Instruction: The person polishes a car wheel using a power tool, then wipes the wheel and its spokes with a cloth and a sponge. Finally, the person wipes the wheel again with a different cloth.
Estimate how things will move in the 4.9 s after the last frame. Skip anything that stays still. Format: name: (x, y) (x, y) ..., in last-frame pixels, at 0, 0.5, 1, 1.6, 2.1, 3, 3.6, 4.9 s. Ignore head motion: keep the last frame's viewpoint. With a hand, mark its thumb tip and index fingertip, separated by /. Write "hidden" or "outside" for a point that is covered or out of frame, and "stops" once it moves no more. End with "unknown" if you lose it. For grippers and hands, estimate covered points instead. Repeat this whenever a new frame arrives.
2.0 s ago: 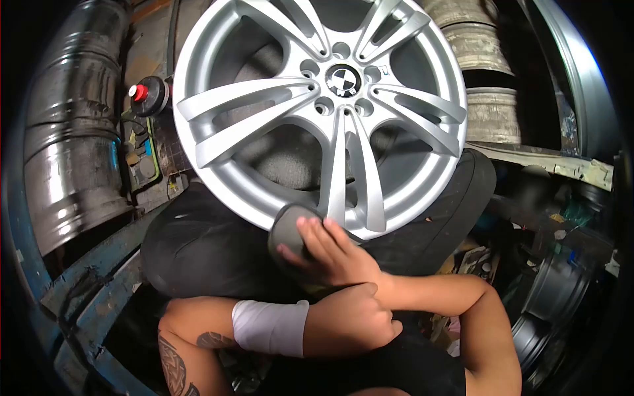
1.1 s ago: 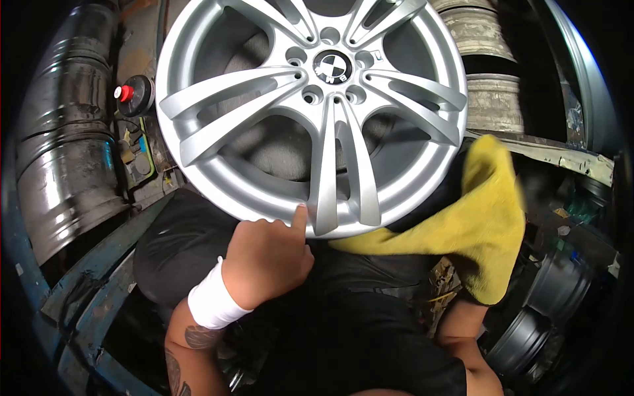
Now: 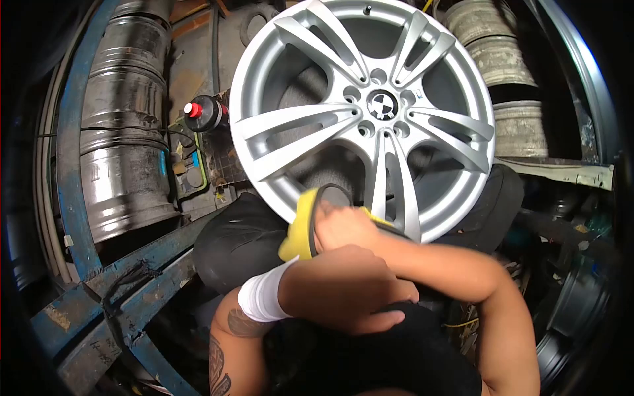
gray and yellow microfiber cloth: (322, 220) (319, 217) (331, 219) (278, 212) (284, 188) (252, 169) (289, 192) (293, 188)
left hand: (394, 318)/(407, 299) (403, 329)/(418, 308) (406, 337)/(423, 321) (402, 348)/(425, 327) (393, 342)/(417, 319) (392, 336)/(401, 324) (405, 333)/(418, 318) (402, 336)/(408, 321)
right hand: (318, 233)/(324, 212) (307, 238)/(315, 200) (316, 248)/(313, 207) (268, 235)/(251, 200) (279, 167)/(293, 159) (249, 163)/(259, 164) (295, 183)/(271, 165) (270, 134)/(268, 129)

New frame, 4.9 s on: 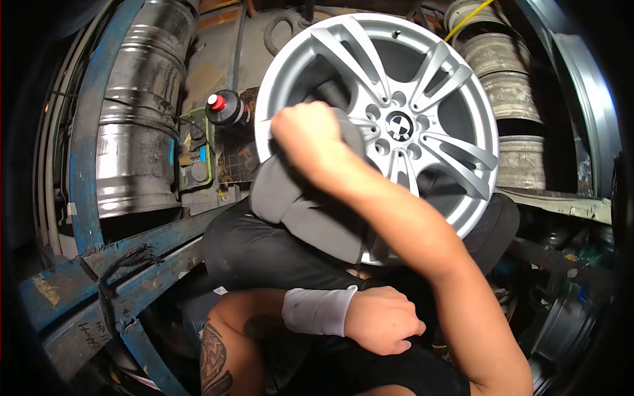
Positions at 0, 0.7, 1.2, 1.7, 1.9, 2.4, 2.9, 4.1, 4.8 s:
gray and yellow microfiber cloth: (309, 193) (329, 187) (353, 183) (419, 179) (469, 172) (403, 202) (400, 196) (311, 130) (309, 117)
left hand: (401, 344)/(407, 330) (404, 332)/(416, 315) (416, 321)/(423, 305) (403, 190)/(394, 148) (445, 211)/(430, 194) (420, 220)/(403, 217) (415, 213)/(405, 214) (435, 163)/(420, 156) (439, 163)/(430, 156)
right hand: (294, 138)/(292, 133) (365, 159)/(360, 141) (393, 156)/(389, 127) (454, 192)/(454, 162) (512, 158)/(499, 139) (393, 151)/(375, 130) (393, 147)/(380, 126) (255, 144)/(279, 101) (257, 69)/(281, 41)

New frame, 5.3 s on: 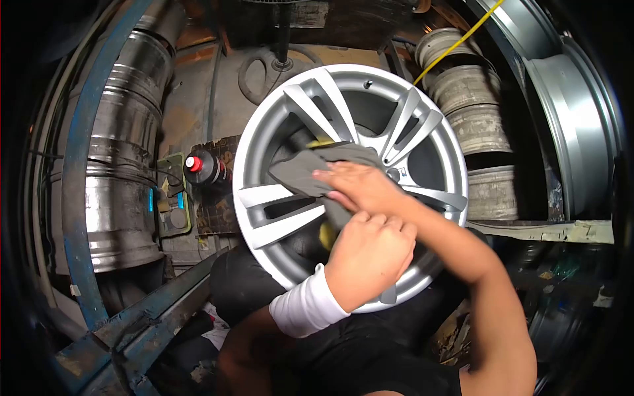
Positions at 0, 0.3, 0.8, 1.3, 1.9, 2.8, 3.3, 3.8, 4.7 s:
gray and yellow microfiber cloth: (327, 176) (326, 145) (311, 119) (322, 102) (334, 118) (338, 118) (335, 118) (456, 181) (415, 115)
left hand: (408, 243)/(399, 240) (410, 257)/(402, 253) (410, 265)/(400, 262) (404, 254)/(394, 253) (404, 255)/(395, 255) (411, 273)/(403, 271) (409, 277)/(398, 275) (412, 275)/(402, 272) (407, 270)/(399, 264)
right hand: (330, 195)/(317, 174) (322, 148)/(302, 134) (299, 120)/(282, 84) (306, 72)/(305, 61) (307, 78)/(303, 78) (333, 140)/(317, 107) (317, 130)/(321, 104) (490, 188)/(482, 174) (411, 106)/(405, 87)

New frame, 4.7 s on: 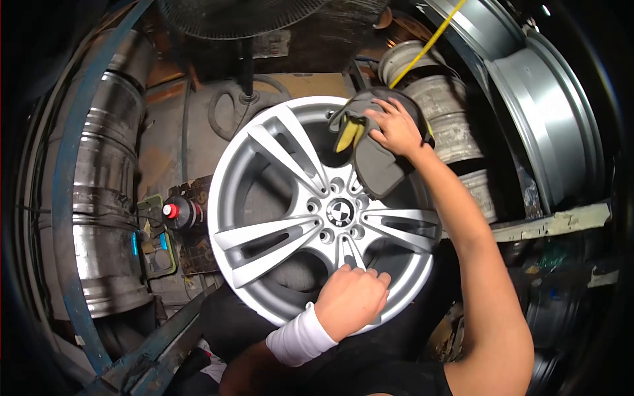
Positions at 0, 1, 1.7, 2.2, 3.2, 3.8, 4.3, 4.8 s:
gray and yellow microfiber cloth: (378, 139) (274, 110) (329, 111) (287, 111) (372, 158) (353, 156) (341, 158) (343, 182)
left hand: (383, 294)/(374, 289) (380, 286)/(370, 282) (376, 284)/(368, 279) (374, 281)/(364, 276) (375, 289)/(367, 282) (376, 283)/(368, 276) (371, 275)/(362, 268) (374, 282)/(366, 272)
right hand: (374, 130)/(366, 112) (299, 111)/(287, 103) (349, 125)/(353, 105) (299, 115)/(296, 96) (372, 163)/(388, 156) (356, 166)/(359, 154) (331, 152)/(333, 149) (348, 206)/(351, 197)

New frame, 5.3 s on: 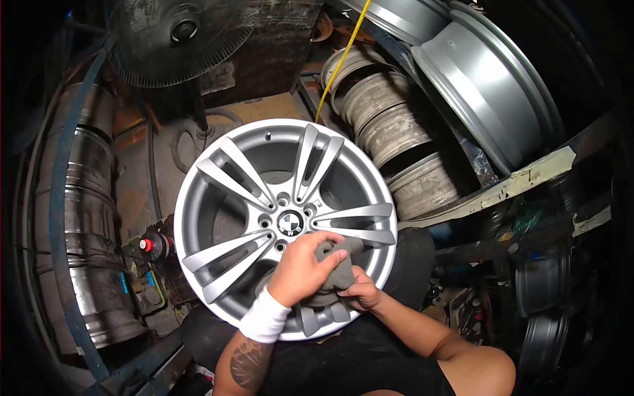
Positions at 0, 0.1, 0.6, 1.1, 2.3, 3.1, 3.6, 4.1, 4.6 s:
gray and yellow microfiber cloth: (335, 269) (327, 282) (321, 188) (387, 208) (351, 174) (374, 253) (354, 220) (348, 225) (355, 238)
left hand: (344, 256)/(332, 234) (357, 265)/(366, 254) (317, 215)/(322, 204) (366, 252)/(374, 246) (325, 249)/(332, 242) (344, 268)/(352, 261) (338, 272)/(347, 264) (330, 263)/(338, 254) (347, 285)/(357, 276)
right hand: (344, 292)/(325, 273) (347, 293)/(328, 274) (330, 153)/(312, 151) (381, 201)/(365, 199) (340, 166)/(348, 150) (392, 231)/(375, 238) (347, 195)/(366, 186) (314, 235)/(327, 201) (334, 242)/(344, 234)

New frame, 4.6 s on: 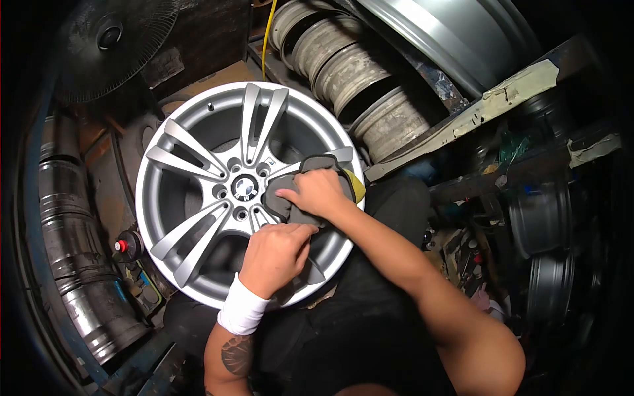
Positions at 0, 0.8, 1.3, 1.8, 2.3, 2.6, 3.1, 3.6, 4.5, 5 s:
gray and yellow microfiber cloth: (315, 190) (344, 197) (332, 193) (351, 255) (331, 253) (355, 232) (329, 230) (316, 254) (389, 213) (339, 185)
left hand: (304, 243)/(313, 231) (293, 236)/(297, 226) (322, 228)/(317, 221) (358, 278)/(345, 267) (322, 252)/(318, 249) (351, 274)/(359, 270) (315, 247)/(304, 249) (330, 326)/(330, 319) (266, 237)/(250, 214) (216, 219)/(215, 216)
right hand: (293, 199)/(304, 189) (343, 219)/(347, 185) (323, 199)/(329, 176) (371, 268)/(356, 248) (331, 260)/(336, 255) (354, 237)/(345, 214) (292, 234)/(290, 220) (318, 314)/(300, 288) (427, 184)/(413, 176) (316, 188)/(327, 176)

